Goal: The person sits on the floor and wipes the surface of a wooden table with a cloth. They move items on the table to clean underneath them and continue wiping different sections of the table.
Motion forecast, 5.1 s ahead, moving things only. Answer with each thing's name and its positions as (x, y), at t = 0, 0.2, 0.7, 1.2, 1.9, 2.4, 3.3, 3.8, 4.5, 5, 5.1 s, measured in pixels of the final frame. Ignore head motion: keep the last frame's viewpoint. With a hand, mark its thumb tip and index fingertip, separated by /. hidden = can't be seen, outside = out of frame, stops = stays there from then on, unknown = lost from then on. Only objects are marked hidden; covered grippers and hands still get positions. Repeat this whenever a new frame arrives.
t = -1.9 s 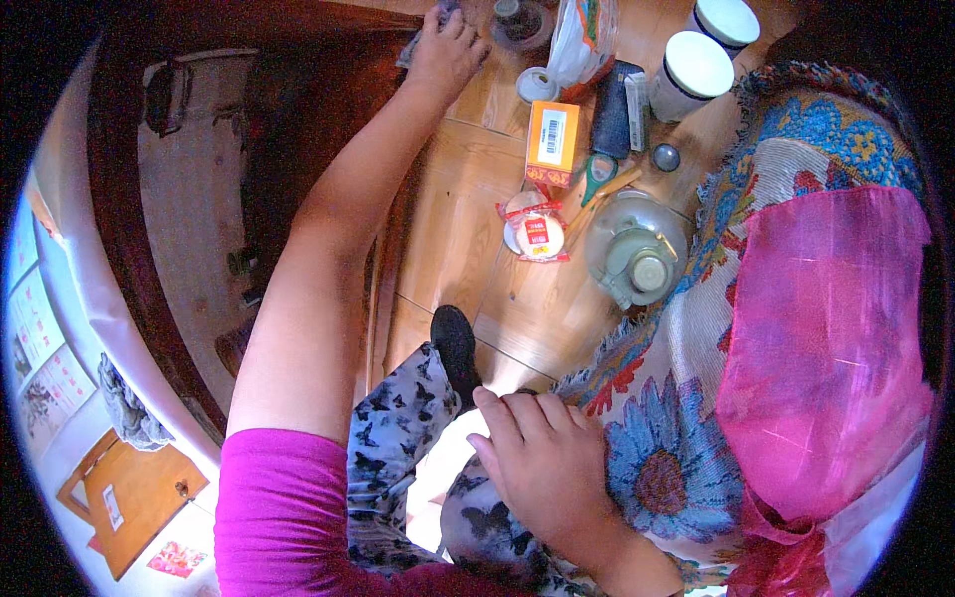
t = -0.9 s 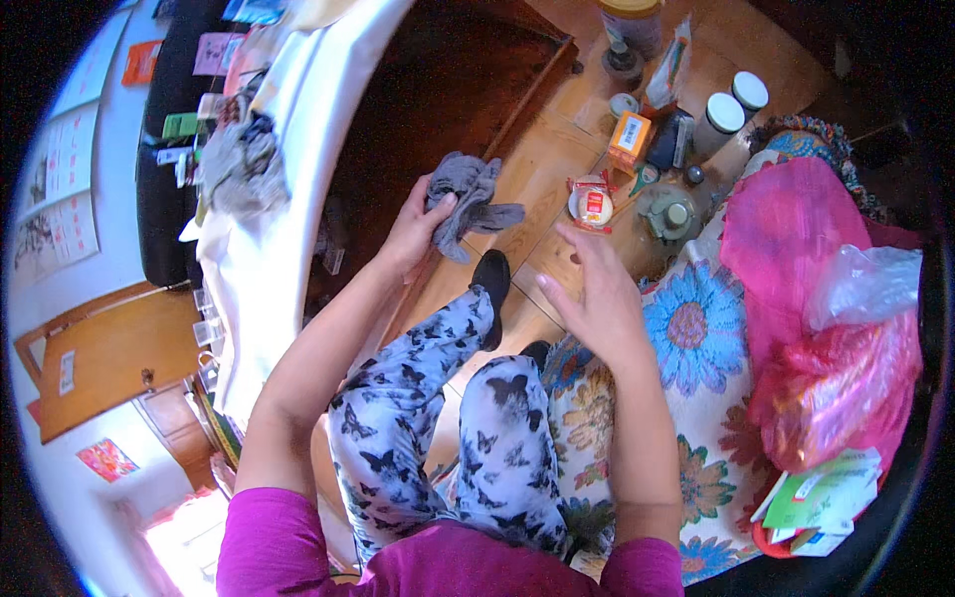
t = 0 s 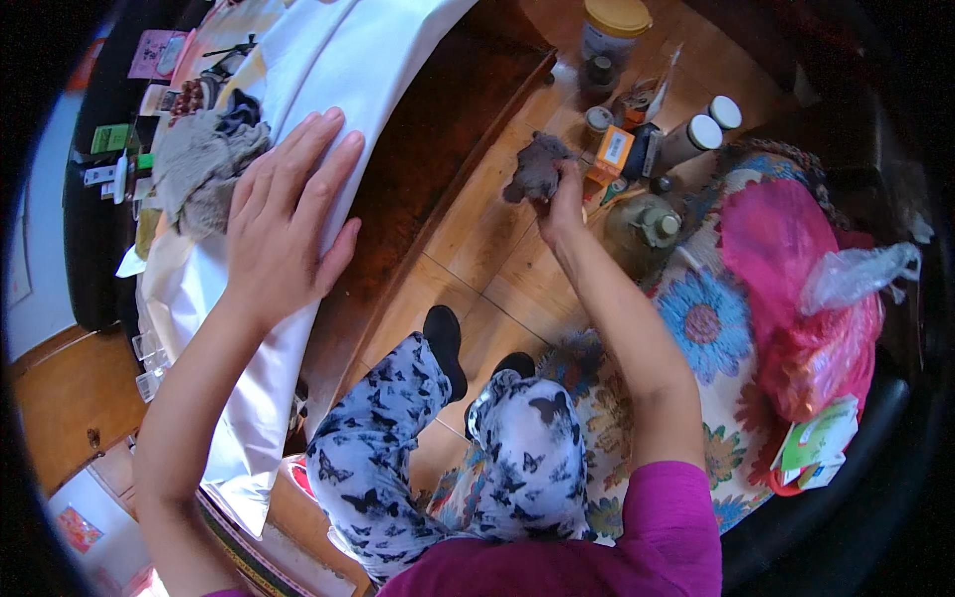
small grey wiping cloth: (537, 169) (553, 96) (460, 162) (531, 73) (493, 118) (464, 155) (471, 145) (515, 108) hidden hidden hidden
left hand: (338, 217)/(357, 133) (334, 232)/(350, 147) (353, 252)/(350, 161) (345, 241)/(373, 163) (326, 224)/(368, 161) (328, 211)/(373, 148) (309, 212)/(364, 148) (314, 209)/(371, 143) (311, 212)/(354, 148) (349, 200)/(364, 163) (347, 197)/(361, 160)
right hand: (558, 160)/(550, 152) (565, 86)/(572, 79) (456, 159)/(470, 145) (534, 79)/(538, 59) (483, 72)/(500, 50) (437, 166)/(432, 143) (448, 144)/(469, 127) (492, 115)/(492, 99) (349, 235)/(359, 214) (417, 150)/(439, 135) (380, 190)/(399, 172)

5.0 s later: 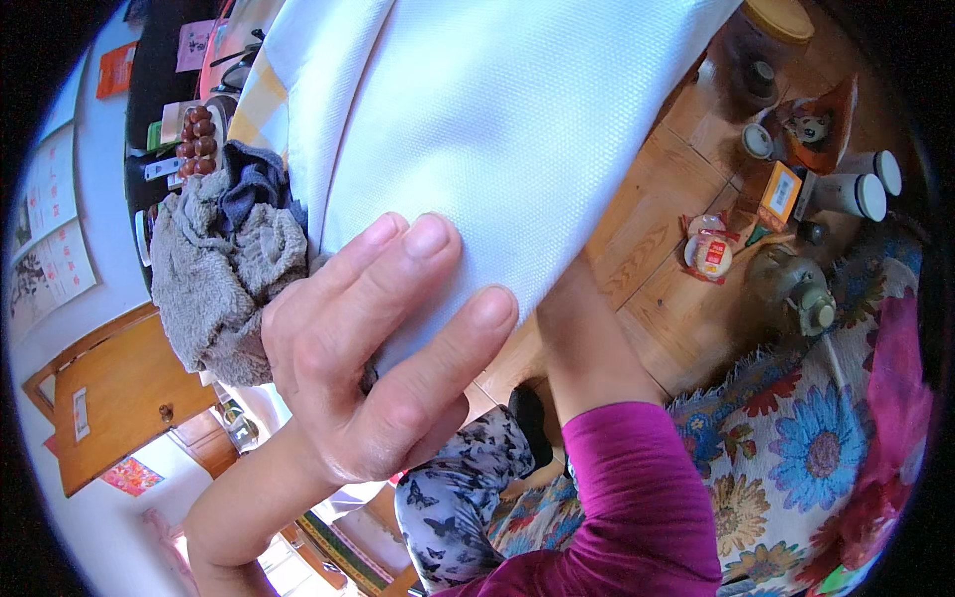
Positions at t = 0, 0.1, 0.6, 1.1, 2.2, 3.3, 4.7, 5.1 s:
small grey wiping cloth: hidden hidden hidden hidden hidden (645, 36) (667, 86) (638, 122)
left hand: (453, 324)/(478, 304) (448, 319)/(472, 297) (420, 336)/(466, 298) (468, 339)/(482, 312) (431, 348)/(469, 313) (400, 354)/(460, 302) (383, 346)/(417, 277) (372, 350)/(400, 280)
right hand: (531, 149)/(556, 130) (487, 195)/(509, 172) (474, 179)/(486, 151) (471, 208)/(479, 180) (654, 57)/(643, 27) (637, 70)/(628, 46) (692, 80)/(695, 70) (651, 114)/(651, 102)

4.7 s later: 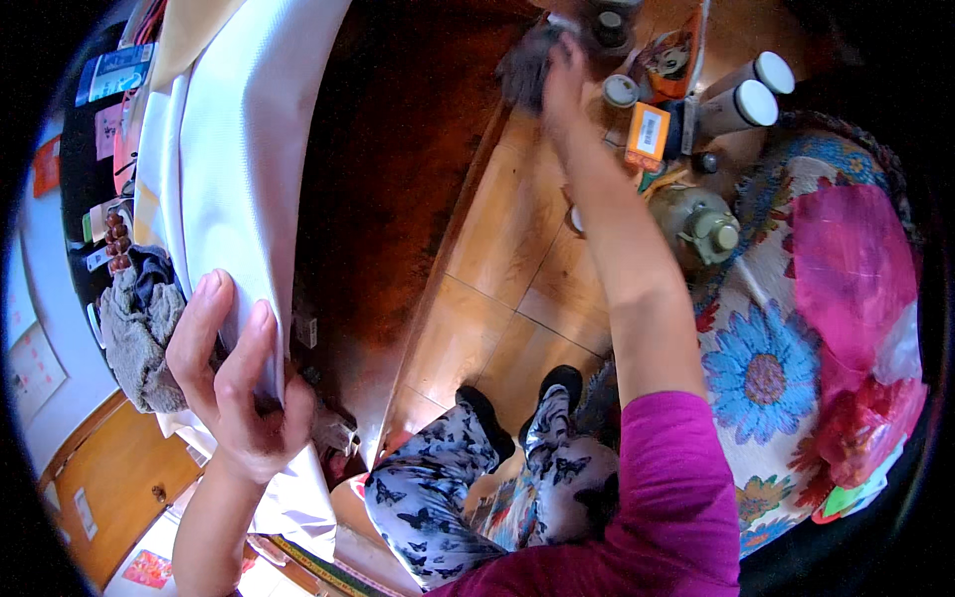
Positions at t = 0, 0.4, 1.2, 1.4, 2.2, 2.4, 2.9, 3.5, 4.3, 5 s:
small grey wiping cloth: (530, 67) (511, 110) (518, 117) (529, 74) (569, 74) (543, 81) (552, 69) (544, 86) (533, 71) (547, 53)
left hand: (270, 365)/(261, 307) (263, 370)/(248, 312) (256, 375)/(240, 322) (264, 388)/(243, 338) (276, 388)/(244, 341) (272, 399)/(230, 354) (275, 388)/(239, 339) (273, 376)/(258, 327) (285, 362)/(284, 309) (295, 350)/(295, 300)
right hand: (552, 54)/(557, 43) (522, 98)/(522, 87) (530, 96)/(536, 79) (553, 47)/(555, 36) (566, 57)/(574, 41) (551, 60)/(556, 45) (551, 59)/(561, 37) (542, 70)/(550, 56) (530, 83)/(515, 66) (545, 71)/(523, 44)

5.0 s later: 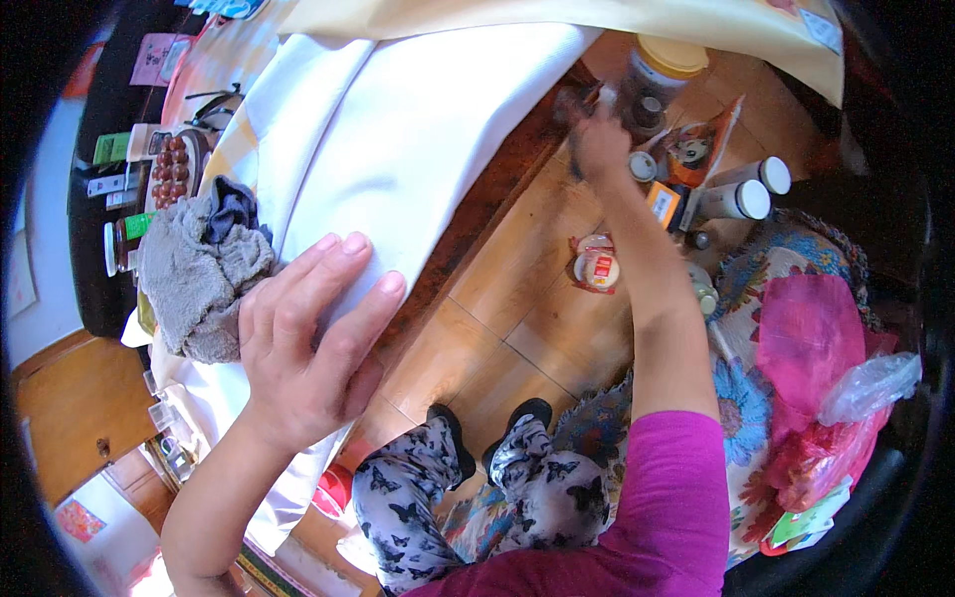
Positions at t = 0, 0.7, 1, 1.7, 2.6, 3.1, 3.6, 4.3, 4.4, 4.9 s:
small grey wiping cloth: (579, 116) (569, 136) (589, 116) hidden hidden hidden hidden hidden hidden hidden
left hand: (355, 330)/(391, 282) (352, 328)/(396, 284) (352, 324)/(397, 286) (359, 321)/(404, 284) (355, 336)/(389, 281) (342, 338)/(391, 284) (347, 328)/(392, 273) (353, 327)/(406, 269) (349, 328)/(402, 268) (362, 326)/(405, 279)
right hand: (573, 131)/(560, 103) (568, 151)/(559, 138) (581, 120)/(579, 98) (579, 124)/(575, 100) (471, 154)/(471, 134) (500, 122)/(498, 103) (407, 281)/(402, 263) (445, 267)/(438, 253) (422, 298)/(412, 287) (474, 205)/(471, 182)

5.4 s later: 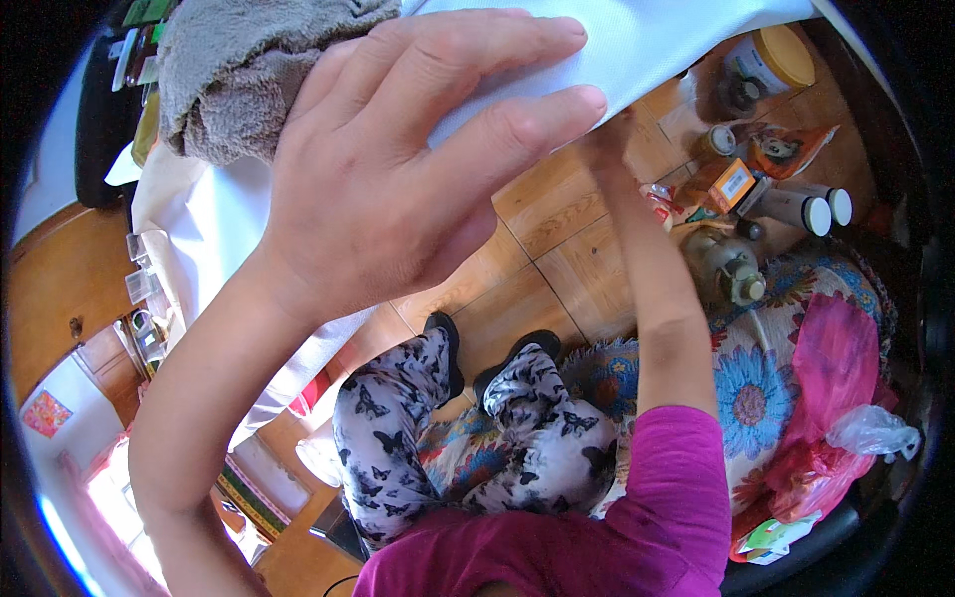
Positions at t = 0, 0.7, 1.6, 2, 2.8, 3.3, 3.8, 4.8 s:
small grey wiping cloth: hidden hidden (441, 176) (412, 176) (459, 147) (464, 146) (467, 142) (463, 165)
left hand: (484, 168)/(579, 106) (486, 175)/(587, 99) (476, 192)/(484, 165) (417, 156)/(410, 149) (494, 153)/(498, 139) (486, 161)/(491, 146) (501, 140)/(503, 127) (484, 171)/(492, 160)
right hand: (558, 117)/(562, 79) (429, 184)/(449, 153) (772, 356)/(771, 371) (768, 350)/(769, 366) (767, 353)/(770, 369) (767, 351)/(770, 364) (766, 350)/(770, 362) (759, 354)/(763, 363)

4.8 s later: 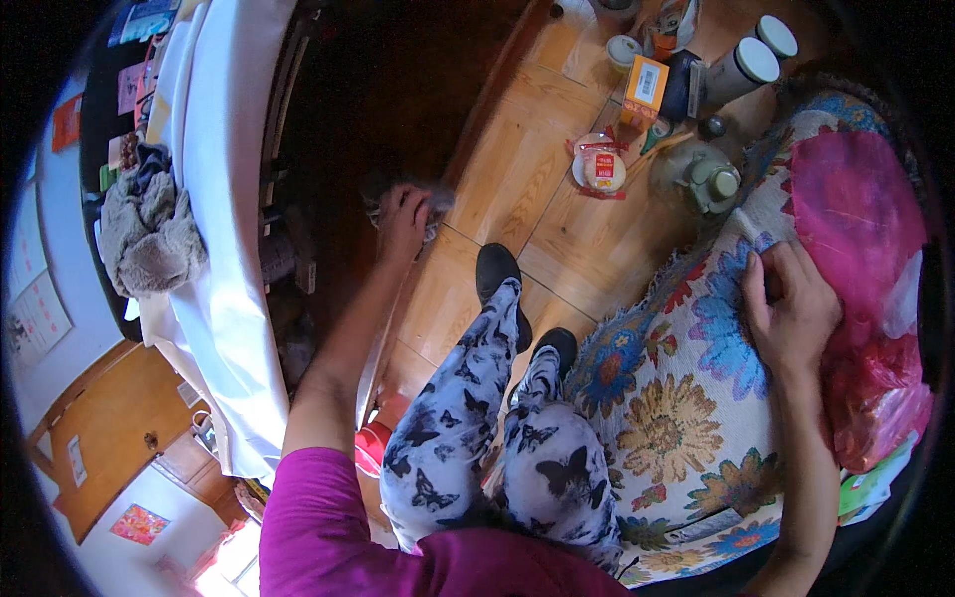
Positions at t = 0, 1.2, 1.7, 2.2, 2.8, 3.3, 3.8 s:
small grey wiping cloth: (406, 206) (455, 98) (441, 139) (528, 19) (448, 106) outside (497, 34)
left hand: (427, 203)/(429, 190) (470, 125)/(481, 104) (466, 136)/(479, 121) (532, 0)/outside (475, 121)/(483, 104) (559, 17)/(560, 3) (519, 46)/(522, 34)

